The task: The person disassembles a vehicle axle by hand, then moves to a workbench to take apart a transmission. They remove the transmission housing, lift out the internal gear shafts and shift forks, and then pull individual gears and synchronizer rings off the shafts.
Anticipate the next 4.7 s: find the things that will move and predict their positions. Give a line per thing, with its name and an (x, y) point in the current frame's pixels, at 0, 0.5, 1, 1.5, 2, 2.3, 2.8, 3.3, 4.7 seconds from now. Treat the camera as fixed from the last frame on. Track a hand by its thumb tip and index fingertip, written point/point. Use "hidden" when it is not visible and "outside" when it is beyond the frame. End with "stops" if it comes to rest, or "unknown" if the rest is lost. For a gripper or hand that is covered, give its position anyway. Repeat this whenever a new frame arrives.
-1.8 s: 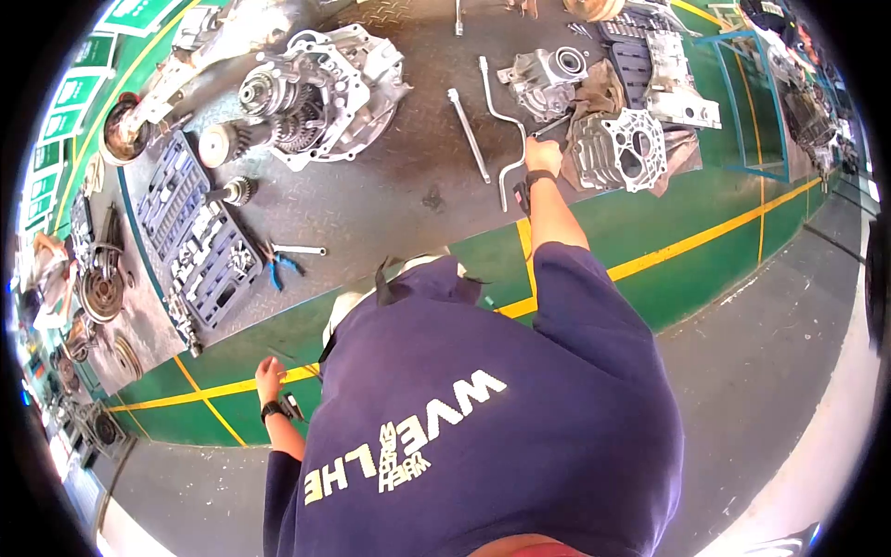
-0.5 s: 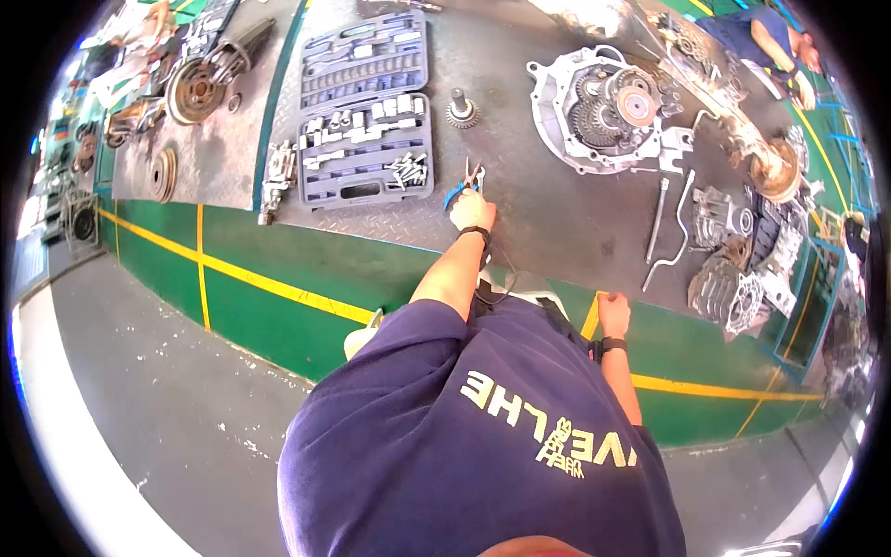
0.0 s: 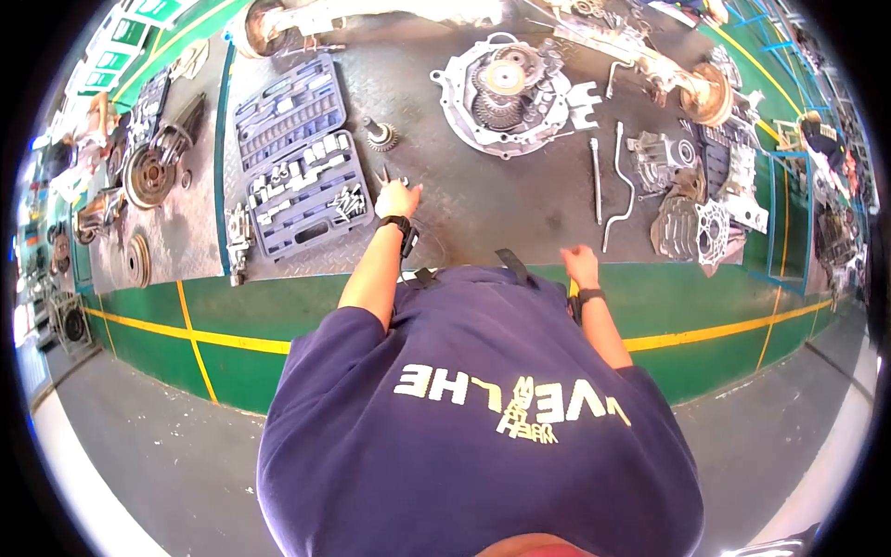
silver combination wrench: (405, 188) (402, 213) stops
left hand: (421, 187)/(403, 188) (528, 43)/(504, 38) (552, 90)/(527, 64) (567, 91)/(544, 53) (552, 84)/(530, 50) (552, 86)/(536, 52) (540, 11)/(525, 9) (517, 40)/(510, 46) (520, 45)/(516, 47)
right hand: (565, 250)/(572, 254) (549, 160)/(552, 160) (588, 211)/(588, 213) (591, 209)/(590, 212) (586, 210)/(585, 213) (593, 222)/(591, 224) (564, 126)/(555, 134) (536, 76)/(529, 96) (538, 78)/(527, 95)

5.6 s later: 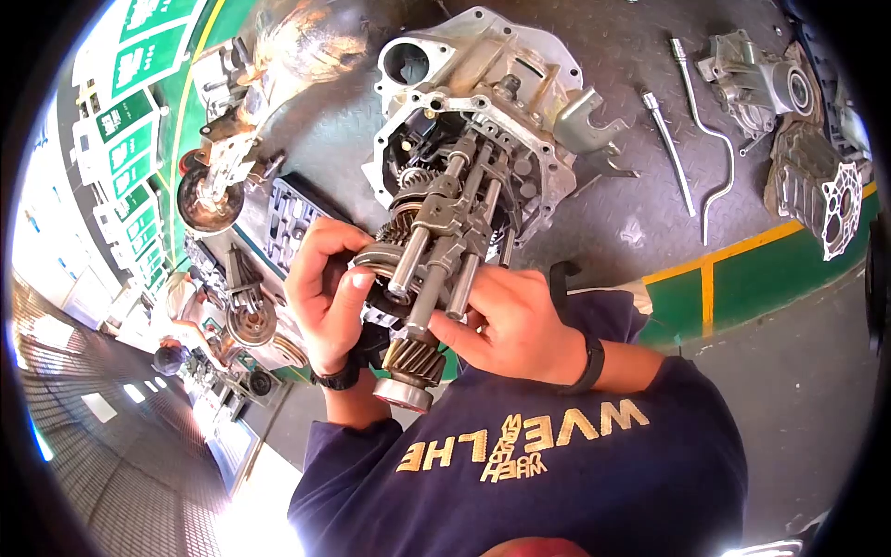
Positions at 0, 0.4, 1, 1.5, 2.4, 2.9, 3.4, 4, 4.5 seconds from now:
steel synchronizer sleeve ring: (381, 270) (398, 281) (408, 257) (409, 258) (410, 261) (408, 270) (406, 259) (402, 251) (406, 259)
shift fork with rod: (429, 272) (444, 270) (441, 235) (442, 235) (445, 236) (448, 244) (447, 237) hidden hidden
left hand: (366, 269)/(361, 243) (370, 272)/(368, 245) (375, 259)/(374, 229) (374, 261)/(377, 226) (366, 243)/(379, 227) (367, 246)/(386, 225) (363, 260)/(374, 220) (365, 249)/(375, 209) (365, 265)/(378, 223)
right hand: (433, 319)/(438, 293) (432, 313)/(441, 299) (442, 285)/(447, 274) (443, 279)/(456, 248) (462, 267)/(466, 265) (455, 274)/(461, 271) (451, 270)/(454, 259) stops

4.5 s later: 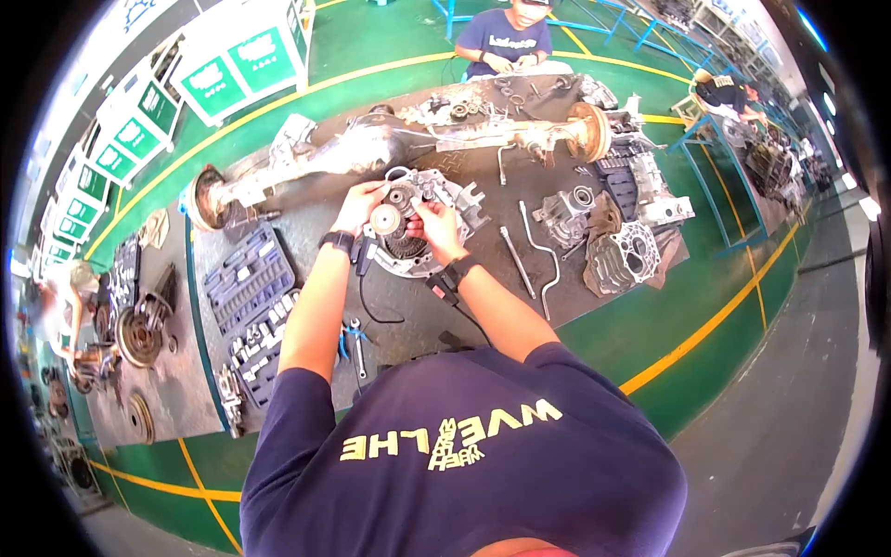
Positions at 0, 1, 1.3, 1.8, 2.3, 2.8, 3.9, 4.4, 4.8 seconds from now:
right hand: (416, 200)/(415, 210) (409, 201)/(415, 207) (410, 205)/(421, 208) (412, 225)/(431, 220) (409, 217)/(426, 218) (406, 204)/(418, 207) (408, 209)/(416, 212) (404, 204)/(411, 220) (403, 192)/(408, 210)

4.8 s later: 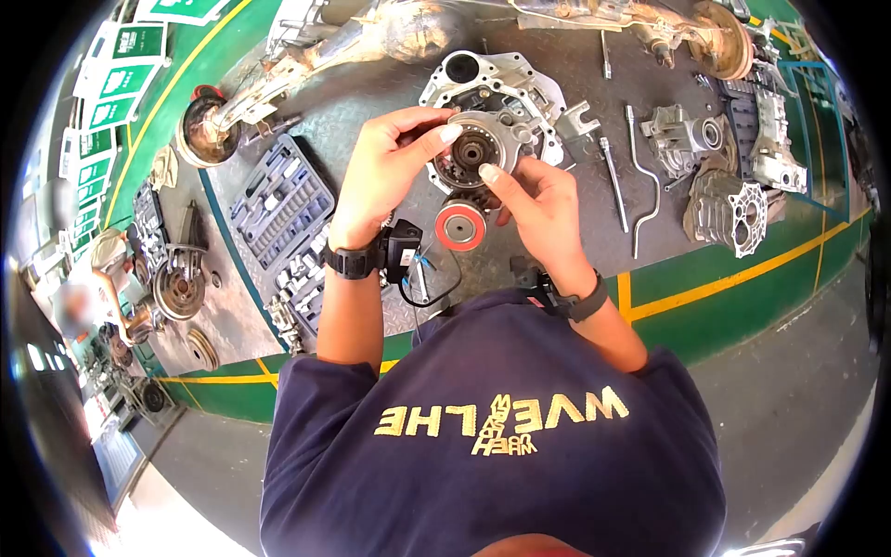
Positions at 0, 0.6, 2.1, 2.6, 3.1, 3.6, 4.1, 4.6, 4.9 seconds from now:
steel synchronizer sleeve ring: (471, 150) (334, 488) (481, 404) (454, 420) (423, 448) (411, 297) (492, 237) (517, 243) (515, 244)
shift fork with rod: (512, 132) (393, 375) (512, 349) (553, 295) (561, 225) stops
left hand: (455, 132)/(458, 119) (234, 468)/(250, 426) (457, 397)/(464, 358) (440, 401)/(451, 367) (424, 405)/(421, 386) (396, 276)/(397, 264) (485, 230)/(480, 218) (509, 240)/(504, 230) (506, 245)/(501, 235)
right hand: (489, 169)/(496, 196) (409, 490)/(427, 444) (522, 390)/(514, 384) (566, 330)/(560, 329) (561, 242)/(568, 240) (561, 240)/(570, 241) (604, 272)/(606, 274) (601, 259)/(605, 251) (564, 218)/(557, 206)

